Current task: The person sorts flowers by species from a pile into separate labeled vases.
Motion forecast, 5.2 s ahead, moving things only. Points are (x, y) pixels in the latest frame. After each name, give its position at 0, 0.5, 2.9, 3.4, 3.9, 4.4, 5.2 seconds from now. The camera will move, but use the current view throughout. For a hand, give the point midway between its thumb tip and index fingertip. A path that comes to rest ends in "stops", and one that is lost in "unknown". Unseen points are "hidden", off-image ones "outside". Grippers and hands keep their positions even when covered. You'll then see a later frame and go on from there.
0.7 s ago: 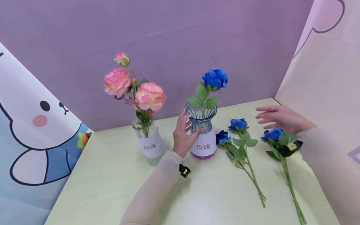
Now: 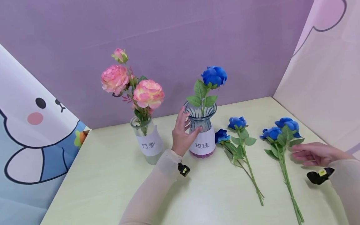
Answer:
blue rose: (284, 142) (282, 142) (293, 131) (296, 108) (299, 85) (301, 64) (261, 52)
right hand: (291, 149) (279, 154) (273, 129) unknown

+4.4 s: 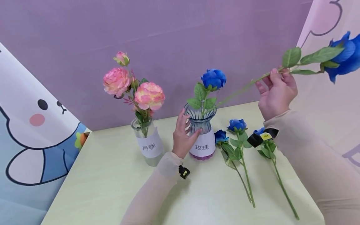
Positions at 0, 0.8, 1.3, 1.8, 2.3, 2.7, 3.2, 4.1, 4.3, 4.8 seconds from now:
blue rose: (298, 67) (259, 56) (245, 65) (232, 74) (224, 77) (224, 85) (225, 93) stops
right hand: (274, 68) (237, 67) (223, 78) (215, 90) (210, 98) (209, 101) (209, 105) (231, 113) (235, 120) (243, 128)

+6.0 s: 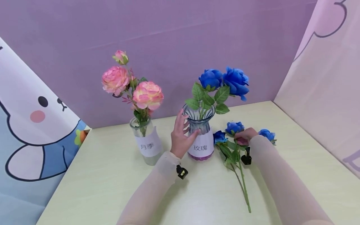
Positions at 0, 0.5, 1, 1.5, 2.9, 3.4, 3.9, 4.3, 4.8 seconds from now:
blue rose: (237, 146) (238, 133) (245, 125) (252, 126) (287, 109) (293, 92) (300, 73) (287, 63) (278, 66)
right hand: (234, 138) (238, 126) (247, 114) (259, 115) (308, 104) unknown

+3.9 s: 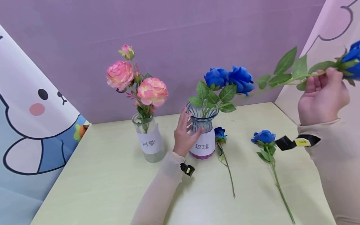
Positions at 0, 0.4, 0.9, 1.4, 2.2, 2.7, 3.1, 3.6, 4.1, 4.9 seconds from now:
blue rose: (309, 75) (296, 64) (288, 67) (263, 76) (234, 89) (227, 93) (216, 101) (215, 102) stops
right hand: (328, 69) (316, 53) (304, 52) (273, 61) (238, 85) (228, 93) (217, 102) (215, 104) (236, 116) (278, 140)

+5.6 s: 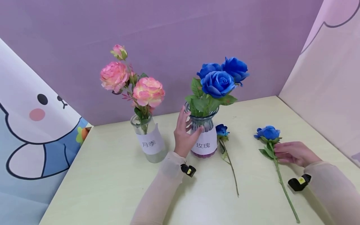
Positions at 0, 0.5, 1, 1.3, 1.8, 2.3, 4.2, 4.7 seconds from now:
blue rose: (273, 152) (267, 155) (265, 155) (267, 152) (266, 147) (269, 139) hidden hidden
right hand: (272, 150) (265, 154) (262, 150) (264, 144) (263, 138) (272, 127) unknown

